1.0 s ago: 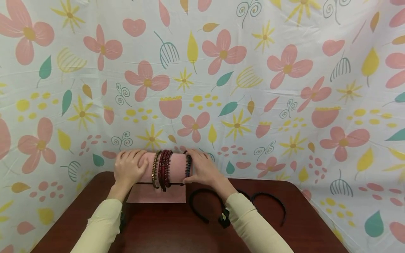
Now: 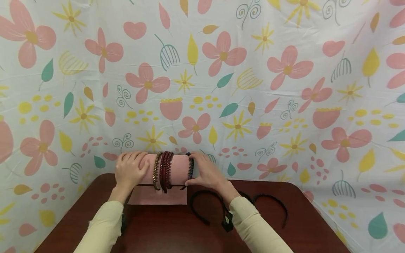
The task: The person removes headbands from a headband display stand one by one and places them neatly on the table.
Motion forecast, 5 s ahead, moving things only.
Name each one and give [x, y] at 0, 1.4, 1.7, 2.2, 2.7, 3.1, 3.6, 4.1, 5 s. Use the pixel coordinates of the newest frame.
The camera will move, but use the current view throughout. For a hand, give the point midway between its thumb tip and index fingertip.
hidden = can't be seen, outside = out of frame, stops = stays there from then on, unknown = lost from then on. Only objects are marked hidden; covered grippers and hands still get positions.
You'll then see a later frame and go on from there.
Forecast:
blue beaded headband: [190, 168] [208, 170] [218, 171] [232, 173] [248, 176] [259, 179] [272, 184] [281, 189] [295, 203]
right hand: [193, 169] [210, 170] [219, 170] [233, 172] [249, 173] [259, 177] [274, 181] [285, 187] [298, 199]

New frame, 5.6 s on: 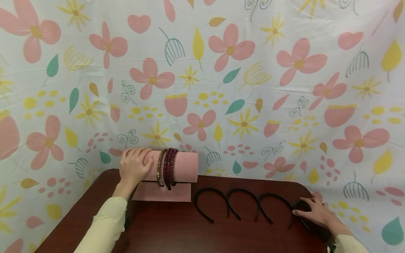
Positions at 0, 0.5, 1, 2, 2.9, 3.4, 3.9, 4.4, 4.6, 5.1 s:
blue beaded headband: [306, 210] [316, 217] stops

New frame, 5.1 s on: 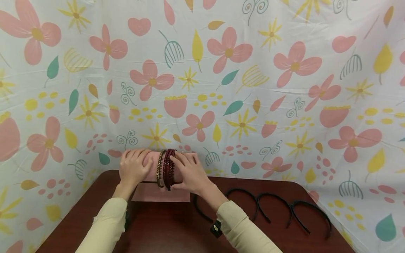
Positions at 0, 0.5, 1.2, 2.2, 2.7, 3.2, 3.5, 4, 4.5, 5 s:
dark red beaded headband: [172, 167] [173, 168] [179, 169] [189, 168] [198, 168] [202, 169] [205, 175] [209, 190] [211, 206] [213, 221]
right hand: [178, 172] [178, 171] [182, 170] [194, 171] [201, 168] [207, 170] [209, 176] [212, 190] [213, 205] [216, 220]

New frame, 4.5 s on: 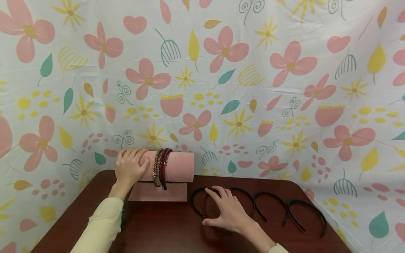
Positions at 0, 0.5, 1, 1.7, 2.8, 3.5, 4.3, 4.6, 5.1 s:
dark red beaded headband: [208, 205] [209, 221] [213, 233] [214, 233] [215, 237] stops
right hand: [210, 204] [213, 219] [214, 230] [209, 229] [206, 194] [195, 177] [179, 163] [173, 162] [170, 162]

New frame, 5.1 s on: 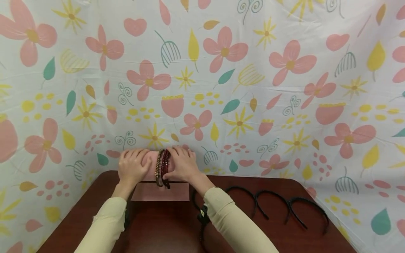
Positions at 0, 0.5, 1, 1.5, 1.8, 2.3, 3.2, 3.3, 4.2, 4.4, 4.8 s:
red jeweled headband: [166, 165] [170, 166] [177, 166] [185, 165] [189, 166] [195, 171] [208, 185] [210, 186] [230, 202] [235, 207] [242, 216]
right hand: [172, 161] [175, 166] [181, 165] [189, 165] [193, 165] [201, 170] [213, 183] [214, 184] [233, 201] [237, 206] [244, 214]

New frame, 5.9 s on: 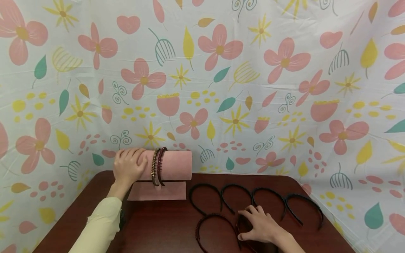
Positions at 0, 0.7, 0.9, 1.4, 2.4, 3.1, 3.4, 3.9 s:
red jeweled headband: [249, 228] [257, 231] stops
left hand: [151, 153] [151, 153] [151, 153] [151, 153] [153, 155] [153, 158] stops
right hand: [244, 223] [239, 211] [233, 204] [220, 195] [190, 176] [172, 165] [165, 161] [164, 162]

